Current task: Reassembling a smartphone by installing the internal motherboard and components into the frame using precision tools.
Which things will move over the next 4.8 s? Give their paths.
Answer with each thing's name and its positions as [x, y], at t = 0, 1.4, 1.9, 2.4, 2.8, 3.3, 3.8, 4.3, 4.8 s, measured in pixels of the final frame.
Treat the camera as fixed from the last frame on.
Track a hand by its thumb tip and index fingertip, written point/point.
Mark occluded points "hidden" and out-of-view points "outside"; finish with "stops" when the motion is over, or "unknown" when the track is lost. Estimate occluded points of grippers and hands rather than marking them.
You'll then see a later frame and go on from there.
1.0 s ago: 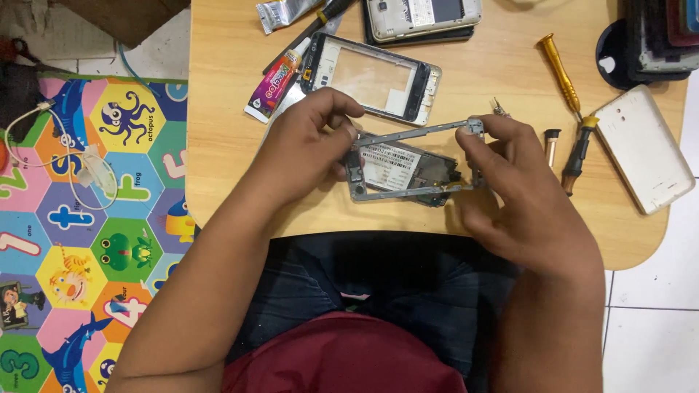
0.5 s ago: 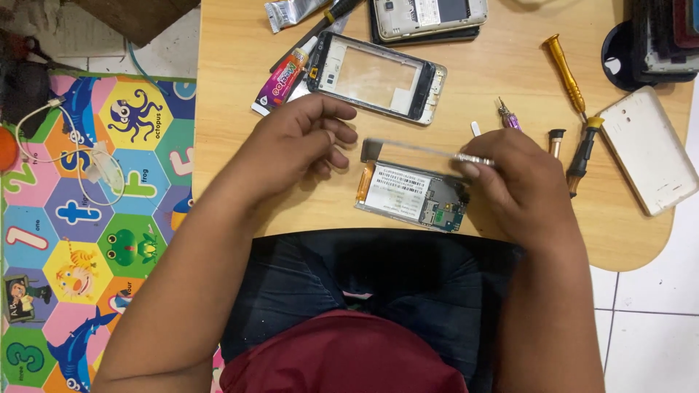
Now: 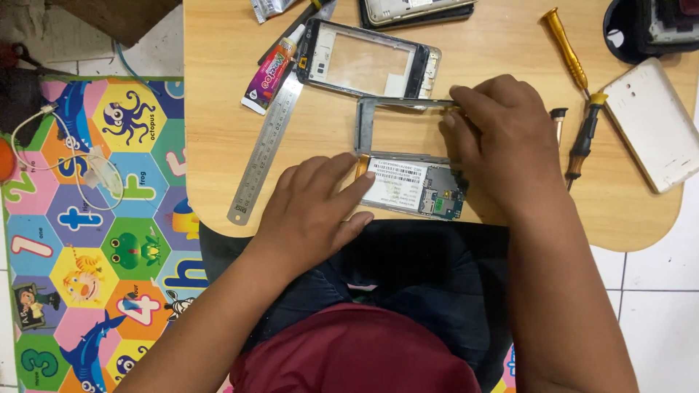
gray phone midframe: [413, 129] [418, 113] stops
left hand: [366, 215]/[368, 175] [355, 254]/[351, 228] [359, 181]/[348, 134] [359, 151]/[356, 105] [356, 151]/[355, 107] [367, 173]/[359, 139] [377, 203]/[370, 170] [349, 146]/[353, 127] [354, 144]/[356, 128]
right hand: [451, 118]/[454, 92] [474, 288]/[470, 285] [480, 274]/[480, 270] [497, 157]/[494, 159] [473, 173]/[476, 156] [435, 209]/[455, 172] [438, 219]/[453, 177] [431, 204]/[428, 187] [434, 204]/[429, 186]

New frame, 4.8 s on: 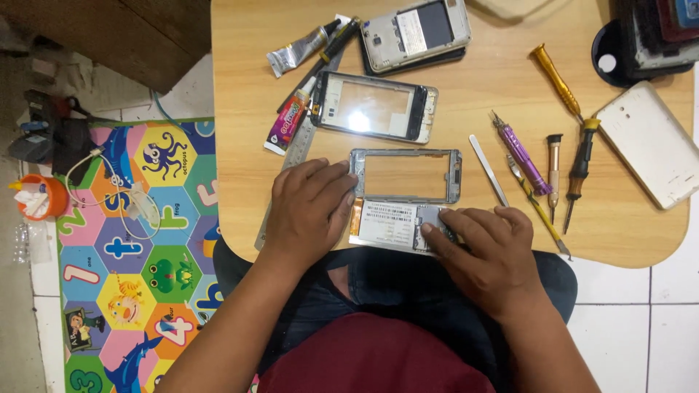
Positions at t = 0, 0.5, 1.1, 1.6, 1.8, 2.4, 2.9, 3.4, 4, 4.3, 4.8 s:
phone front frame with clear glass: [374, 107] [374, 107] [385, 72] [383, 66] [393, 65] [381, 74] stops
left hand: [353, 194]/[355, 179] [349, 193]/[352, 173] [354, 101]/[376, 47] [350, 108]/[378, 37] [358, 90]/[387, 28] [370, 228]/[373, 190] [371, 226]/[371, 187] [377, 232]/[371, 189] [369, 220]/[357, 190] [370, 219]/[357, 189] [403, 247]/[406, 169]
right hand: [431, 244]/[424, 228] [481, 221]/[489, 215] [516, 267]/[520, 260] [511, 263]/[514, 257] [510, 263]/[513, 258] [511, 267]/[510, 262] [508, 267]/[509, 263] [480, 266]/[489, 259] [447, 232]/[448, 205] [442, 234]/[446, 209] [429, 232]/[454, 180]

